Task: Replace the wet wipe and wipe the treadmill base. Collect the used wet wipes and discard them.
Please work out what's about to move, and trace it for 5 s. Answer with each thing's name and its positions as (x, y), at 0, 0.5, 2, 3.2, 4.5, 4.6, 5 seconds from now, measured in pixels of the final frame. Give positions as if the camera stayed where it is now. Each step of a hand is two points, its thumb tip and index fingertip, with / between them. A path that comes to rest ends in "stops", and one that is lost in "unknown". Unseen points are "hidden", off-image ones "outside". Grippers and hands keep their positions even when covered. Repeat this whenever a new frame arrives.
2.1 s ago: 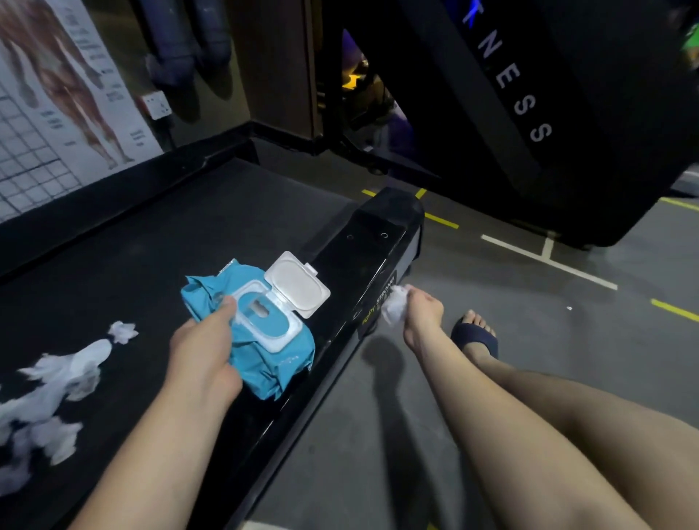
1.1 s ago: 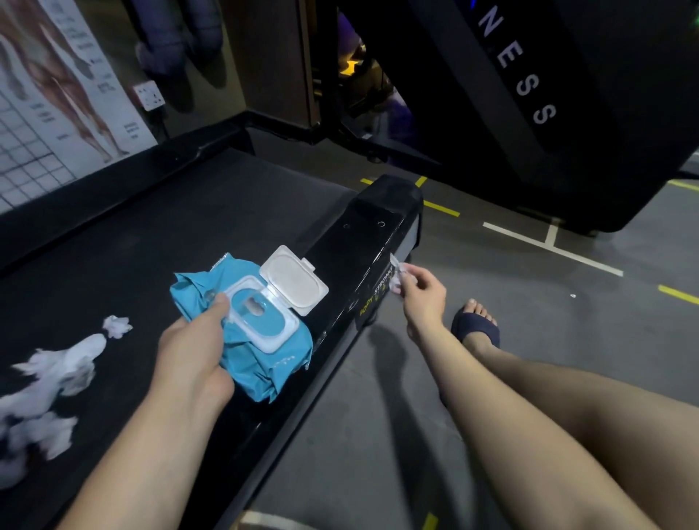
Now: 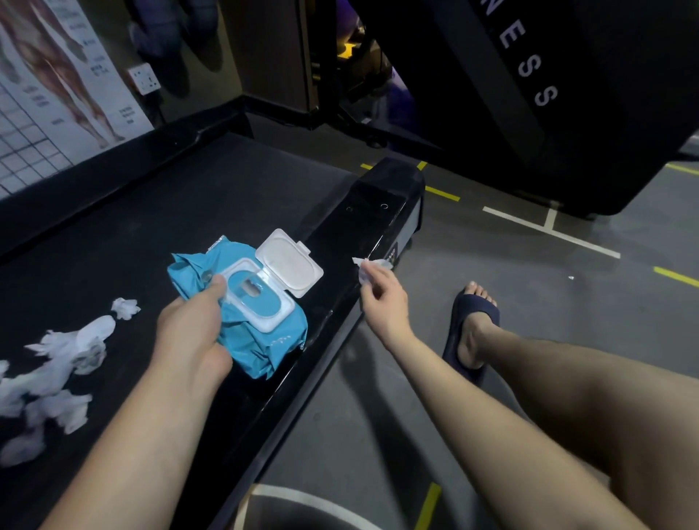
blue wet wipe pack: (246, 304) (249, 309) (298, 281) outside outside outside outside
white wet wipe: (370, 268) (379, 293) (408, 212) (185, 319) hidden hidden hidden
bunch of crumpled used wipes: (52, 378) (52, 378) (52, 378) (52, 378) (52, 378) (52, 378) (4, 411)
left hand: (225, 274)/(231, 270) (229, 277)/(235, 273) (279, 256)/(281, 257) outside outside outside outside
right hand: (366, 282)/(361, 268) (375, 299)/(372, 294) (406, 225)/(401, 209) (178, 290)/(184, 289) (99, 348)/(107, 321) (84, 341)/(116, 311) outside

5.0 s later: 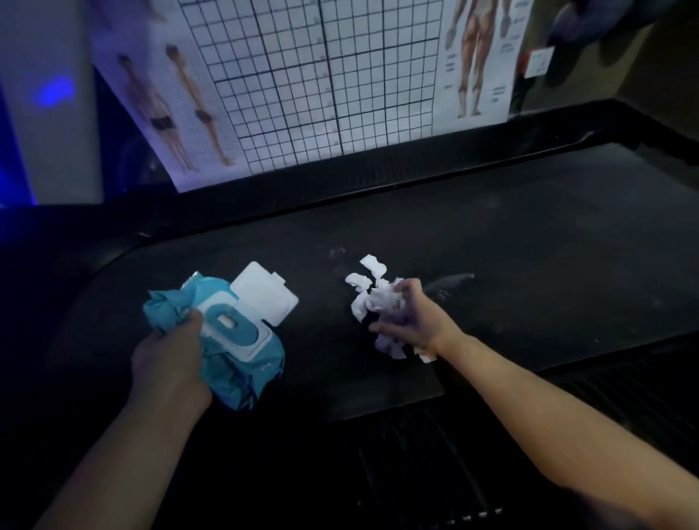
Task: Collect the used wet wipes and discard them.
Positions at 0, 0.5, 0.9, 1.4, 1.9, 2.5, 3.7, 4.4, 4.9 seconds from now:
blue wet wipe pack: (224, 335) (240, 327) (248, 322) (260, 318) (81, 497) outside hidden hidden hidden
bunch of crumpled used wipes: (382, 306) (373, 299) (361, 284) (357, 277) (341, 326) hidden hidden hidden hidden
left hand: (204, 303)/(204, 298) (217, 292)/(217, 286) (229, 292)/(231, 286) (237, 288)/(239, 283) (5, 480)/(36, 456) outside unknown
right hand: (372, 328)/(394, 291) (350, 338)/(386, 285) (341, 306)/(377, 291) (359, 292)/(365, 285) (339, 308)/(341, 319) outside unknown

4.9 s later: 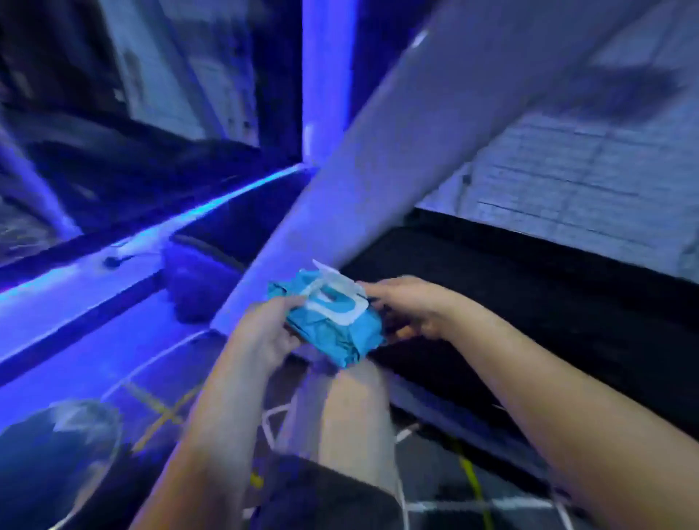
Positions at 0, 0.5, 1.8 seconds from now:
blue wet wipe pack: (331, 315) (558, 354) hidden
left hand: (305, 308)/(311, 302) (541, 331)/(541, 331) unknown
right hand: (354, 289)/(356, 304) (584, 341)/(578, 360) unknown

